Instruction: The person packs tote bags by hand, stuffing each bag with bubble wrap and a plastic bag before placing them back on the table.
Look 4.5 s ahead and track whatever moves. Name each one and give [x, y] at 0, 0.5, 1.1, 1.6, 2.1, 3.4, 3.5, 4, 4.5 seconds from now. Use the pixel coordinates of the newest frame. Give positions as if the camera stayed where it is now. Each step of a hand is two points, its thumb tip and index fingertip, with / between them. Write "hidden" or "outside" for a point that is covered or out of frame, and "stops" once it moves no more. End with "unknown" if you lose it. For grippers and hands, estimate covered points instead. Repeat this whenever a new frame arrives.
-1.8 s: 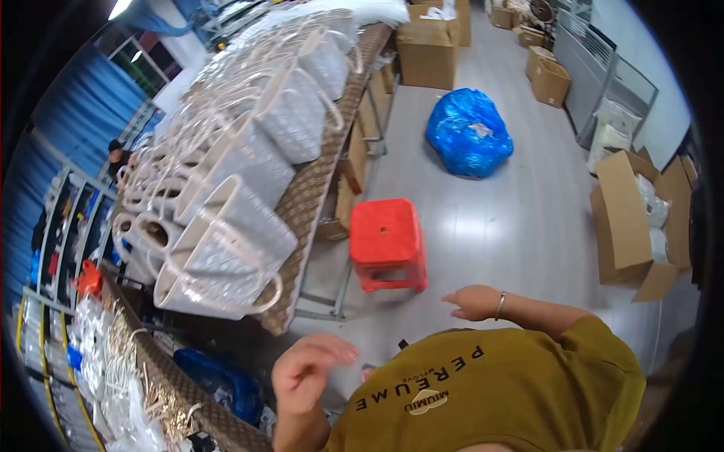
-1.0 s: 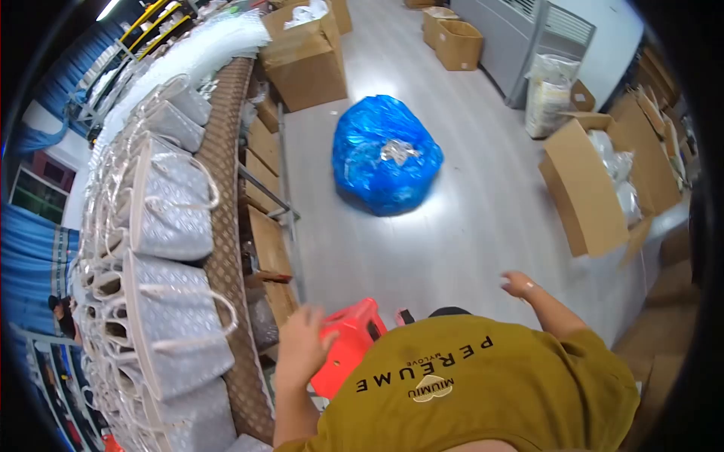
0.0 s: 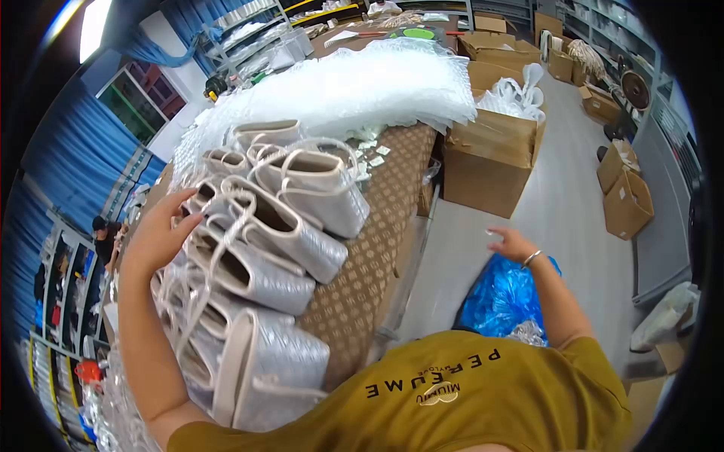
clear bubble wrap sheet: [345, 90] [345, 90] [340, 74] [329, 64] [322, 80] [316, 107] [317, 112] [332, 114] [353, 96]
left hand: [197, 223]/[193, 197] [276, 109]/[279, 95] [254, 59]/[253, 51] [297, 25]/[305, 20] [297, 49]/[286, 51] [223, 111]/[200, 101] [217, 104]/[199, 115] [231, 114]/[211, 119] [260, 73]/[241, 70]
right hand: [490, 249]/[488, 233] [409, 78]/[402, 58] [387, 59]/[381, 57] [340, 42]/[336, 19] [296, 44]/[295, 34] [363, 96]/[352, 83] [367, 102]/[353, 91] [323, 120]/[308, 106] [415, 113]/[411, 127]

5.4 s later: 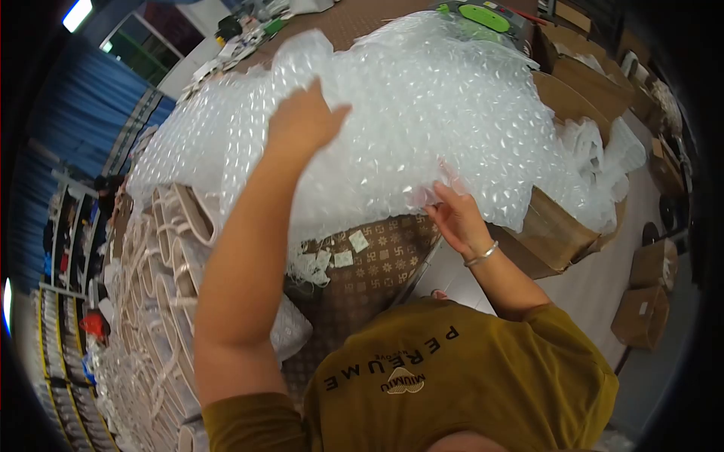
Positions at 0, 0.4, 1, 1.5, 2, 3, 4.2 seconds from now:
clear bubble wrap sheet: [379, 141] [402, 139] [366, 141] [371, 130] [333, 140] [342, 139] [272, 212]
left hand: [339, 110]/[312, 84] [352, 156]/[336, 122] [364, 135]/[348, 104] [365, 124]/[348, 98] [240, 150]/[217, 148] [233, 157]/[213, 158] [170, 176]/[164, 158]
right hand: [442, 183]/[437, 162] [543, 147]/[539, 137] [433, 183]/[403, 161] [455, 102]/[451, 87] [416, 98]/[420, 63] [443, 118]/[454, 94] [283, 145]/[237, 96]

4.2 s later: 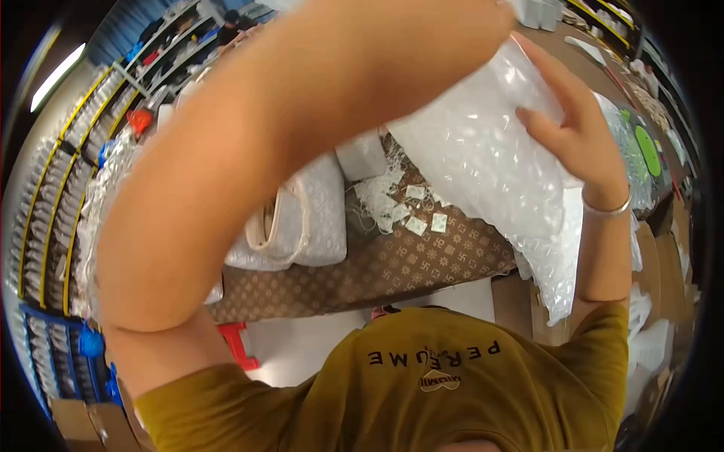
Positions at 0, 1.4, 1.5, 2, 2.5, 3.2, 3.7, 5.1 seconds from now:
clear bubble wrap sheet: [486, 147] [527, 246] [522, 221] [397, 158] [342, 141] [395, 146] [441, 163] [503, 85]
silver tote bag with cream handles: [300, 215] [300, 215] [300, 215] [319, 224] [313, 217] [312, 257] [339, 233] [321, 220]
left hand: [449, 45]/[458, 30] [213, 209]/[226, 207] [237, 226]/[248, 227] [299, 255]/[317, 253] [246, 258]/[257, 242] [286, 129]/[305, 125] [356, 151]/[374, 102] [267, 250]/[301, 222]
right hand: [522, 113]/[519, 51] [526, 319]/[557, 303] [529, 302]/[561, 287] [440, 256]/[466, 219] [406, 253]/[425, 207] [406, 263]/[438, 222] [435, 262]/[464, 224] [497, 177]/[537, 168]

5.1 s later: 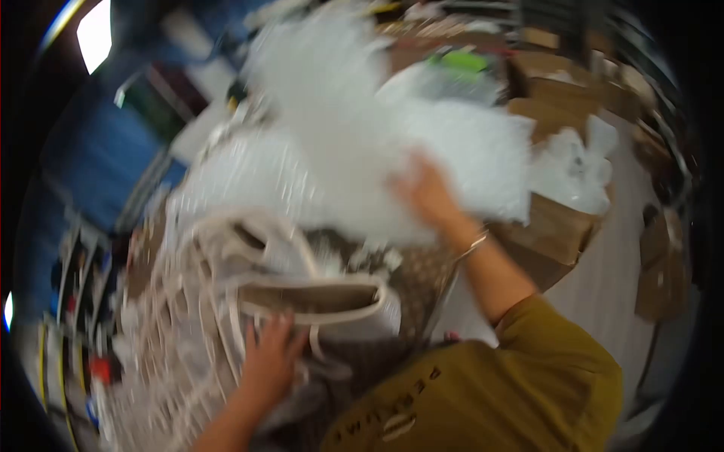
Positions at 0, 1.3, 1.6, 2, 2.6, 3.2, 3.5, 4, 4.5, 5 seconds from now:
clear bubble wrap sheet: [345, 130] [310, 197] [285, 210] [280, 192] [312, 235] [236, 284] [255, 261] [250, 282] [288, 299] [268, 301]
silver tote bag with cream handles: [317, 314] [300, 321] [303, 327] [296, 332] [311, 334] [317, 334] [307, 336] [309, 352] stops
left hand: [299, 374]/[305, 330] [285, 343]/[280, 324] [271, 335]/[256, 319] [239, 216]/[238, 209] [294, 301]/[295, 294] [293, 314]/[287, 303] [291, 333]/[285, 319] [190, 325]/[168, 295] [245, 352]/[235, 334] [217, 349]/[202, 332]
right hand: [390, 182]/[406, 154] [371, 179]/[364, 161] [348, 194]/[341, 167] [371, 226]/[362, 194] [351, 162]/[345, 156] [289, 272]/[277, 239] [306, 236]/[294, 202] [367, 238]/[331, 215] [342, 273]/[315, 253] [360, 274]/[318, 256]

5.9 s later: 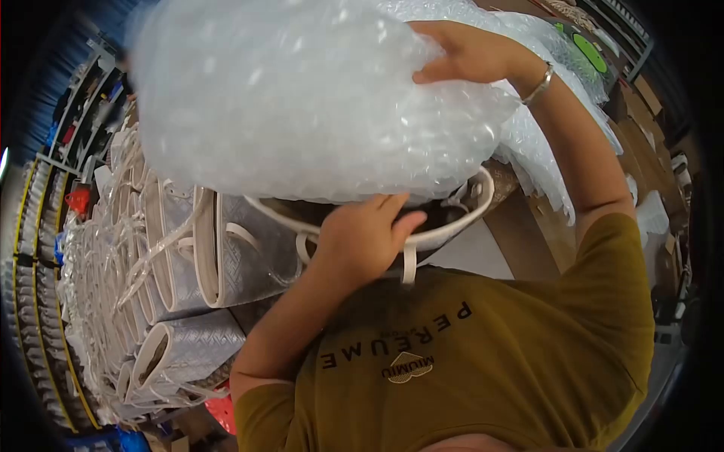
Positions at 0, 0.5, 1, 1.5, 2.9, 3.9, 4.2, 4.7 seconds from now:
clear bubble wrap sheet: [317, 102] [288, 262] [327, 188] [374, 220] [376, 232] [369, 208] [371, 210] [392, 224]
silver tote bag with cream handles: [379, 220] [380, 185] [380, 185] [380, 185] [370, 232] [370, 217] [383, 217] [394, 237]
left hand: [413, 231]/[402, 200] [341, 193]/[357, 156] [262, 194]/[267, 172] [347, 240]/[392, 155] [334, 230]/[347, 199] [339, 234]/[348, 185] [335, 238]/[348, 192] [338, 225]/[344, 207]
right hand: [417, 77]/[394, 47] [443, 267]/[422, 250] [421, 193]/[404, 173] [422, 218]/[405, 195] [428, 246]/[413, 221] [411, 212]/[381, 200] [405, 236]/[400, 231] [361, 169]/[320, 121]

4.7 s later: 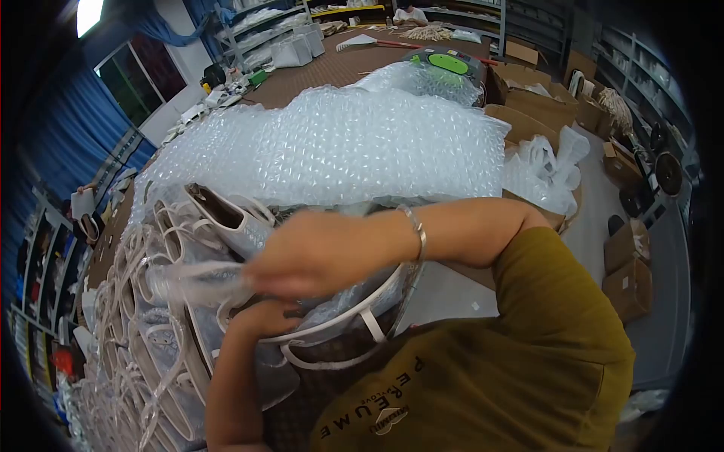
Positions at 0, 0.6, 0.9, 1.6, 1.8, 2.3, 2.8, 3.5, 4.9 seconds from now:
clear bubble wrap sheet: [339, 305] [311, 298] [313, 290] [328, 268] [323, 273] [308, 281] [318, 293] [335, 311] [352, 324]
silver tote bag with cream handles: [334, 311] [316, 301] [303, 301] [339, 292] [324, 307] [322, 319] [314, 354] [325, 327] [311, 323]
left hand: [297, 323]/[297, 308] [301, 326]/[293, 304] [284, 305]/[273, 293] [285, 289]/[279, 276] [299, 301]/[292, 276] [302, 303]/[290, 282] [258, 365]/[255, 367] [305, 328]/[302, 332] [291, 360]/[280, 337]
right hand: [269, 272]/[237, 253] [346, 297]/[344, 301] [351, 291]/[349, 292] [392, 352]/[386, 343] [376, 394]/[371, 384] [275, 265]/[277, 248] [291, 294]/[294, 288] [316, 314]/[318, 310] [315, 325]/[315, 317]

